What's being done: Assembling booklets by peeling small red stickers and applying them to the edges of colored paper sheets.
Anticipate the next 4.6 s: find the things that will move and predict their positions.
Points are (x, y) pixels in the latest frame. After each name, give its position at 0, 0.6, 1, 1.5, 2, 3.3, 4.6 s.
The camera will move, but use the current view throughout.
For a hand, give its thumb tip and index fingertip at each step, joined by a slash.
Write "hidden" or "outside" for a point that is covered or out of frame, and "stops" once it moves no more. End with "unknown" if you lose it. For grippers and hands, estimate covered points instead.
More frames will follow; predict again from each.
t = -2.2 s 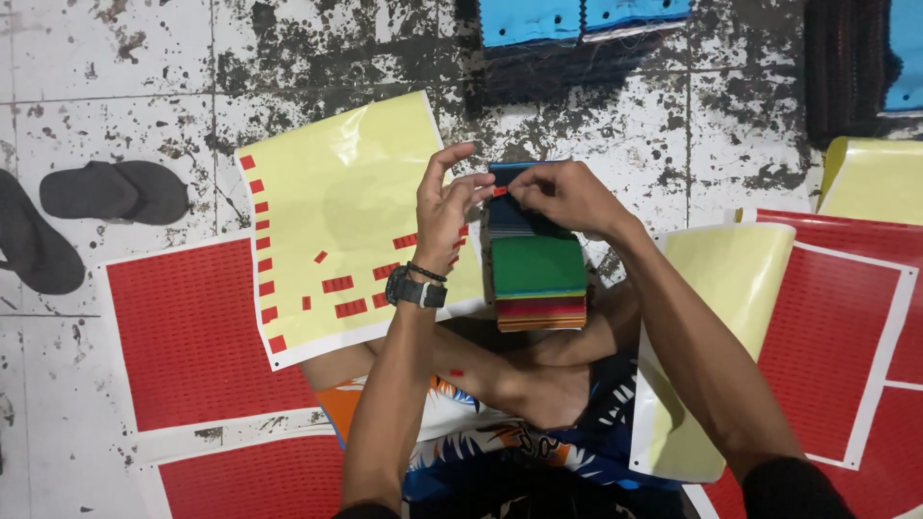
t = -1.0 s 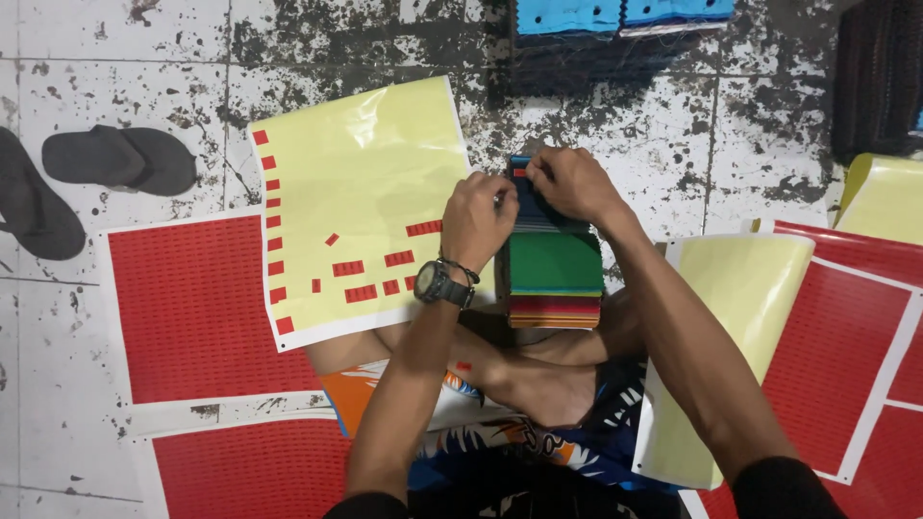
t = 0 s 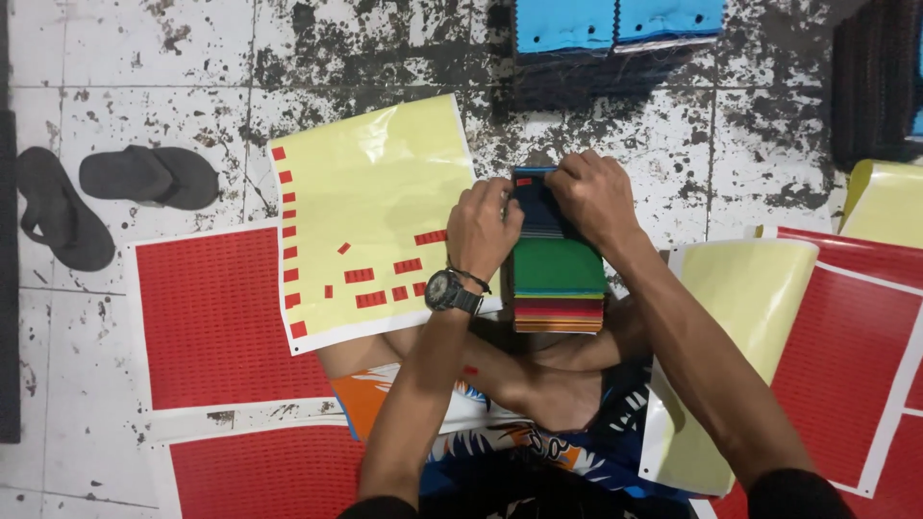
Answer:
small red sticker: hidden hidden (509, 210) (527, 205) (522, 183) hidden hidden
small red sticker: hidden hidden hidden hidden hidden (484, 222) (521, 203)
left hand: (513, 205)/(509, 191) (516, 182)/(515, 171) (504, 143)/(530, 138) (500, 149)/(504, 141) (508, 200)/(506, 189) (488, 149)/(500, 143) (511, 139)/(526, 141)
right hand: (551, 176)/(557, 185) (551, 208)/(556, 201) (533, 214)/(526, 205) (541, 210)/(537, 209) (530, 185)/(532, 189) (543, 226)/(546, 214) (527, 207)/(523, 206)

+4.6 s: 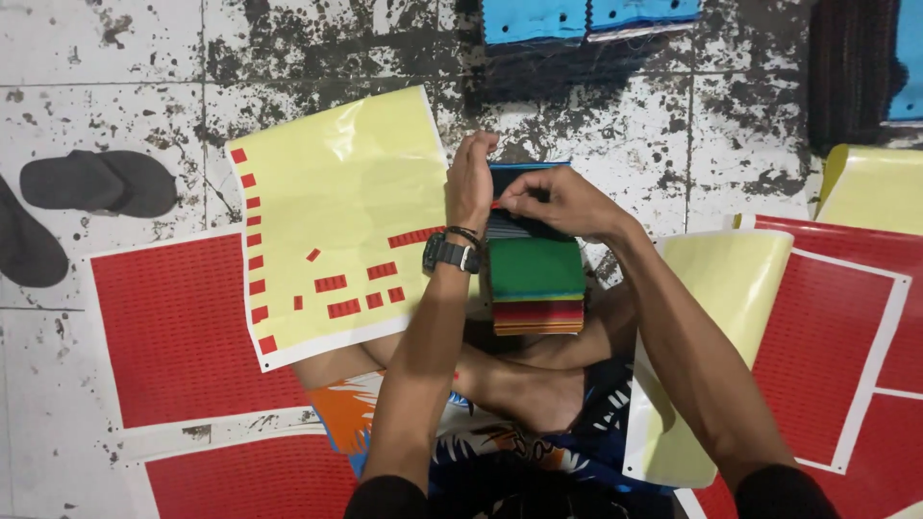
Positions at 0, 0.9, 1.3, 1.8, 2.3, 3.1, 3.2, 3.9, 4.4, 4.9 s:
small red sticker: (496, 205) (499, 199) (496, 178) (498, 179) (500, 180) hidden hidden hidden hidden hidden
small red sticker: hidden hidden hidden hidden hidden (503, 220) (505, 210) (501, 193) (499, 182) (499, 182)
left hand: (483, 136)/(499, 136) (449, 153)/(448, 142) (489, 200)/(482, 187) (489, 201)/(494, 189) (489, 203)/(487, 179) (479, 131)/(514, 123) (459, 135)/(479, 128) (488, 203)/(493, 189) (484, 202)/(482, 182) (486, 202)/(483, 181)
right hand: (502, 208)/(499, 207) (514, 207)/(511, 209) (504, 184)/(517, 183) (506, 185)/(517, 183) (525, 183)/(528, 177) (509, 224)/(507, 220) (518, 213)/(511, 209) (507, 182)/(514, 185) (527, 184)/(529, 174) (526, 178)/(530, 175)

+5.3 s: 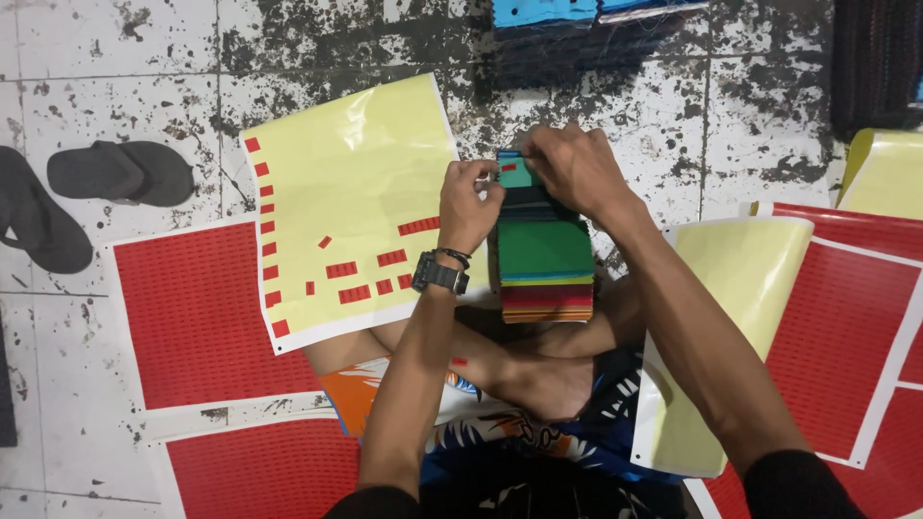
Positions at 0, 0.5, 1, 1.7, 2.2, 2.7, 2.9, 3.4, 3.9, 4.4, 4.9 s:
small red sticker: hidden hidden hidden (468, 228) (493, 193) (519, 157) (518, 150) (526, 150) (517, 158) (510, 164) (503, 165)
left hand: (495, 188)/(499, 169) (495, 188)/(501, 172) (495, 189)/(503, 171) (436, 134)/(467, 127) (459, 100)/(501, 95) (498, 149)/(500, 141) (512, 175)/(501, 171) (503, 166)/(499, 169) (472, 174)/(474, 168) stops
right hand: (533, 164)/(533, 159) (530, 165)/(532, 161) (514, 183)/(518, 167) (515, 183)/(519, 168) (514, 193)/(508, 189) (522, 172)/(521, 159) (529, 174)/(523, 153) (535, 171)/(527, 155) (512, 169)/(513, 168) (513, 167)/(519, 170) (508, 180)/(518, 173)

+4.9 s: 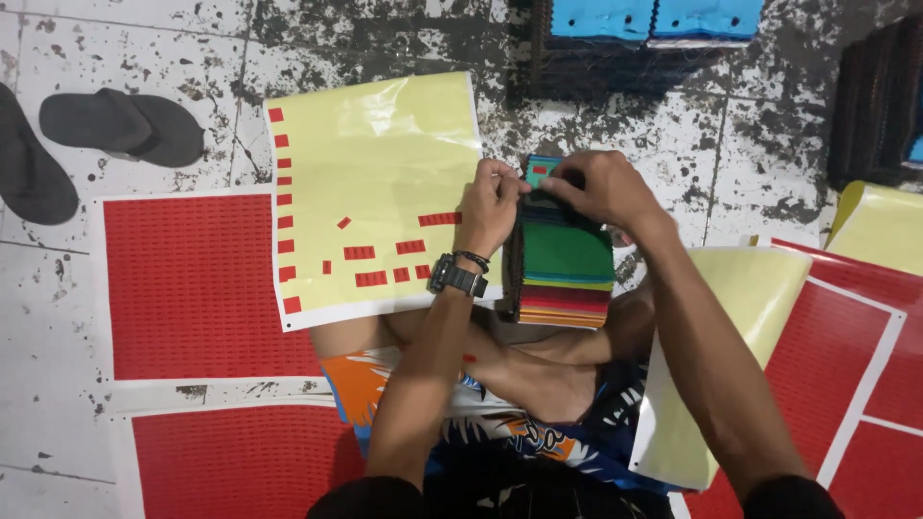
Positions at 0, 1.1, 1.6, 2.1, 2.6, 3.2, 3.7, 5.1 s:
left hand: (513, 176)/(513, 176) (527, 181)/(531, 178) (538, 183)/(539, 177) (543, 182)/(538, 180) (531, 188)/(536, 171) (531, 173)/(535, 166) (547, 185)/(533, 180) (528, 174)/(523, 172)
right hand: (544, 185)/(552, 181) (544, 186)/(542, 185) (549, 173)/(549, 191) (551, 179)/(546, 178) (546, 204)/(547, 188) (542, 181)/(542, 177) (558, 176)/(557, 178) (556, 180)/(575, 175)

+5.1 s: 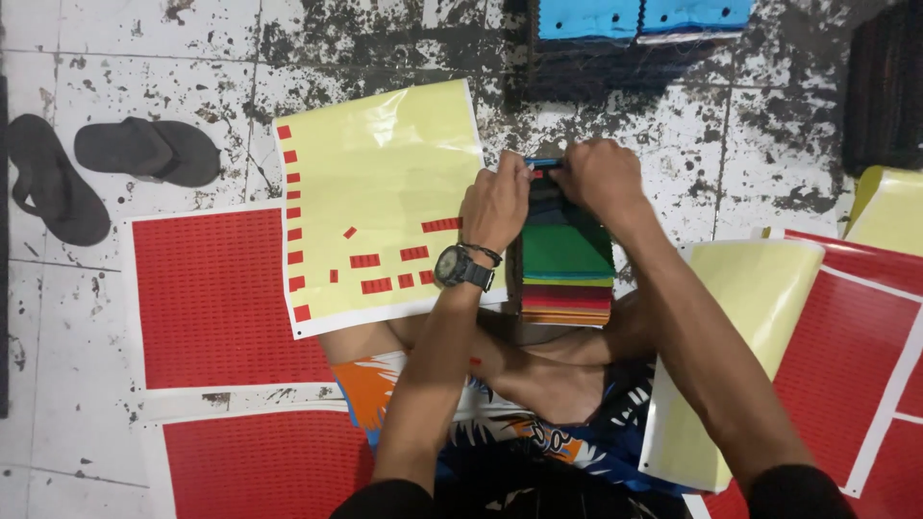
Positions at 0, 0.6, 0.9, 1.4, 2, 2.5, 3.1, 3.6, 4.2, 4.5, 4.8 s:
small red sticker: hidden hidden (535, 172) (533, 173) (531, 173) (539, 159) (550, 138) (557, 142) (547, 143) (552, 139) (556, 135)
left hand: (525, 174)/(520, 173) (517, 171)/(518, 172) (519, 173)/(519, 175) (514, 178)/(515, 180) (515, 173)/(515, 177) (519, 166)/(522, 166) (533, 173)/(532, 173) (540, 186)/(544, 176) (534, 182)/(535, 179) (530, 177)/(537, 170) (523, 176)/(534, 167)
right hand: (556, 179)/(575, 173) (561, 194)/(562, 194) (561, 179)/(563, 169) (537, 183)/(539, 175) (538, 184)/(538, 173) (538, 177)/(544, 172) (554, 159)/(551, 142) (557, 180)/(562, 145) (546, 179)/(552, 145) (549, 176)/(555, 143) (545, 173)/(559, 138)

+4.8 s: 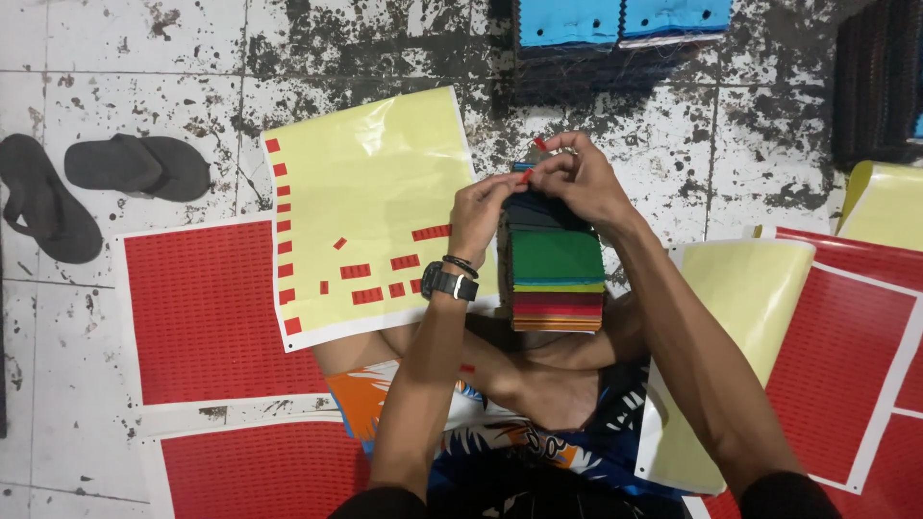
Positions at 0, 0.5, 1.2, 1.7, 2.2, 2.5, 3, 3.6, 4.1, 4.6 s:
left hand: (511, 185)/(523, 175) (525, 188)/(528, 183) (509, 191)/(508, 184) (512, 198)/(519, 188) (508, 198)/(516, 181) (518, 197)/(515, 179) (523, 208)/(516, 179) (516, 190)/(518, 184) (512, 197)/(507, 171) (523, 191)/(523, 173)
right hand: (533, 180)/(547, 145) (530, 198)/(536, 154) (537, 184)/(543, 153) (532, 189)/(533, 164) (533, 203)/(542, 166) (539, 206)/(542, 168) (539, 185)/(548, 159) (547, 192)/(548, 169) (530, 187)/(542, 159) (522, 186)/(537, 153)

